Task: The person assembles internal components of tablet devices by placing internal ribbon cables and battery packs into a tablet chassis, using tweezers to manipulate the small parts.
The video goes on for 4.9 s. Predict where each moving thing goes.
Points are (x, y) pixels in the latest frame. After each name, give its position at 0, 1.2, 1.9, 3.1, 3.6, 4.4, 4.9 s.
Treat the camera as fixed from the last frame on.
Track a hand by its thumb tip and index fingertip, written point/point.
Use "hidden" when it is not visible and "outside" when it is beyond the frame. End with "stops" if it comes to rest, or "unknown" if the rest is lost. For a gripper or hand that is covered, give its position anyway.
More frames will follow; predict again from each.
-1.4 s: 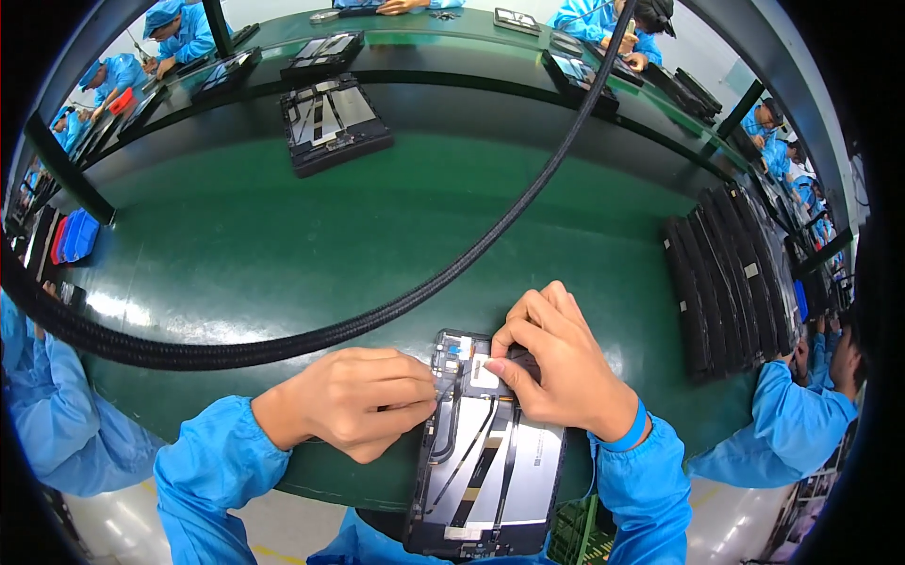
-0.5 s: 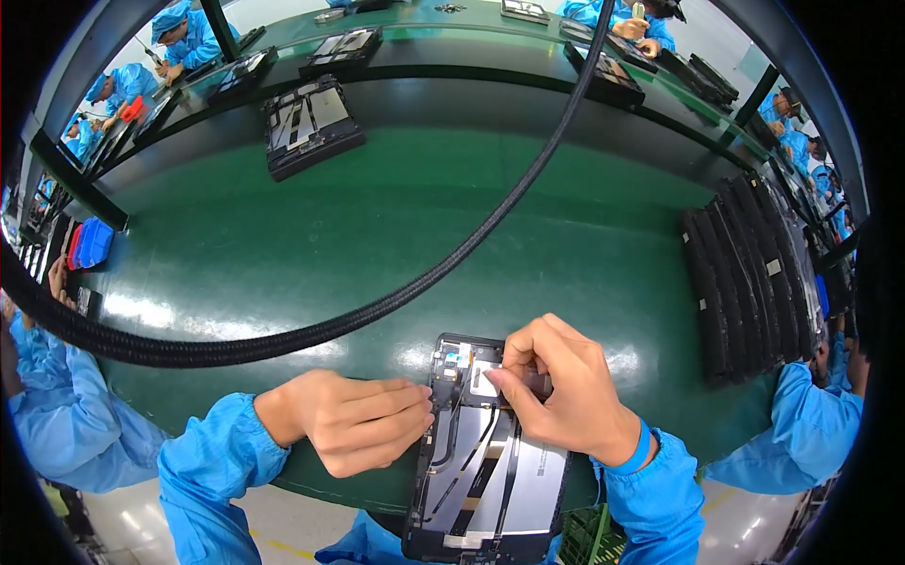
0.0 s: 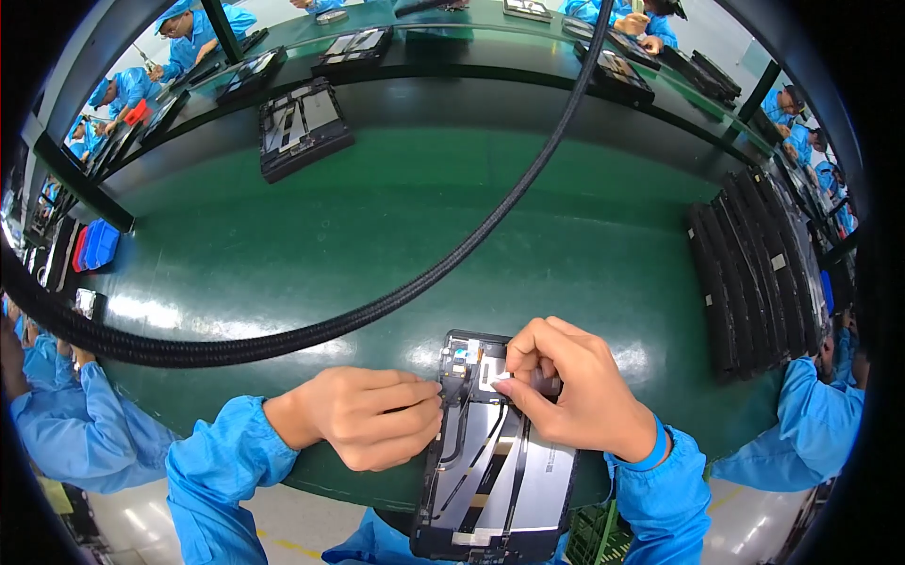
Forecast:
open tablet chassis: (496, 446) (519, 436) (526, 435) (563, 441) stops
left hand: (421, 427)/(428, 412) (436, 410)/(457, 399) (438, 432)/(449, 424) (559, 479)/(606, 451) (559, 457)/(580, 440) (560, 455)/(586, 434) (559, 456)/(588, 438)
right hand: (508, 382)/(519, 367) (539, 412)/(563, 406) (550, 417)/(550, 421) (619, 407)/(646, 377) (620, 421)/(644, 391) stops

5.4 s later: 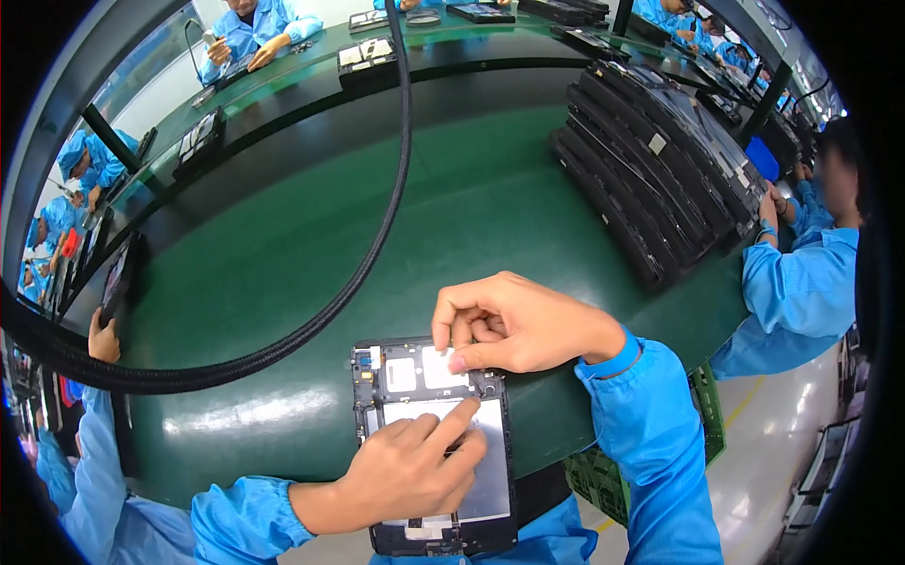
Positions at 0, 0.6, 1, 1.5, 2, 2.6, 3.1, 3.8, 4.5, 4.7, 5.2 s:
open tablet chassis: (436, 445) (434, 445) (437, 444) (441, 442) (443, 430) (439, 397) (432, 401) (446, 390) (421, 397) stops
thin black antenna wire: hidden hidden hidden hidden hidden hidden hidden hidden (318, 394) (362, 423) (362, 416)
left hand: (455, 462)/(461, 439) (455, 455)/(458, 438) (458, 457)/(455, 443) (464, 456)/(464, 439) (497, 555)/(519, 528) (368, 417)/(360, 402) (364, 423)/(354, 415) (323, 375)/(304, 353) (330, 401)/(289, 419) (324, 415)/(289, 431) (371, 493)/(356, 498)
right hand: (450, 372)/(448, 353) (439, 371)/(427, 347) (492, 389)/(402, 329) (494, 386)/(395, 305) (499, 384)/(410, 298) (456, 331)/(422, 313) (459, 335)/(428, 322) (471, 294)/(434, 282) (376, 437)/(366, 421) (380, 433)/(387, 431) (381, 420)/(380, 413)

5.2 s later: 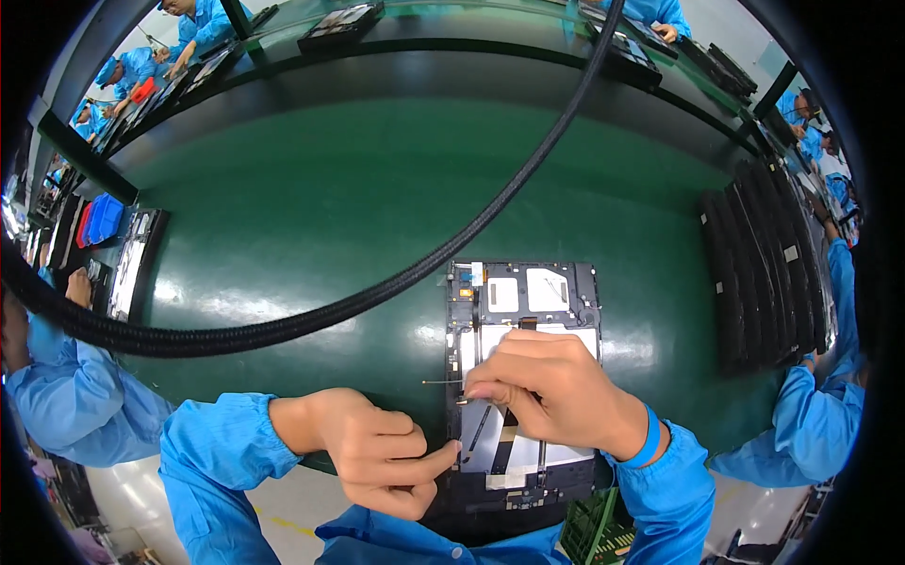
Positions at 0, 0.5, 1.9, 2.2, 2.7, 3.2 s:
thin black antenna wire: (455, 383) (455, 398) (448, 367) (451, 360) (453, 343) (456, 326)
left hand: (425, 467)/(406, 468) (432, 452)/(419, 454) (428, 414)/(421, 411) (431, 408)/(424, 402) (433, 374)/(425, 361) (428, 354)/(422, 343)
right hand: (477, 395)/(480, 387) (472, 390)/(467, 379) (453, 355)/(457, 345) (455, 336)/(463, 330) (460, 319)/(464, 311) (471, 304)/(474, 293)

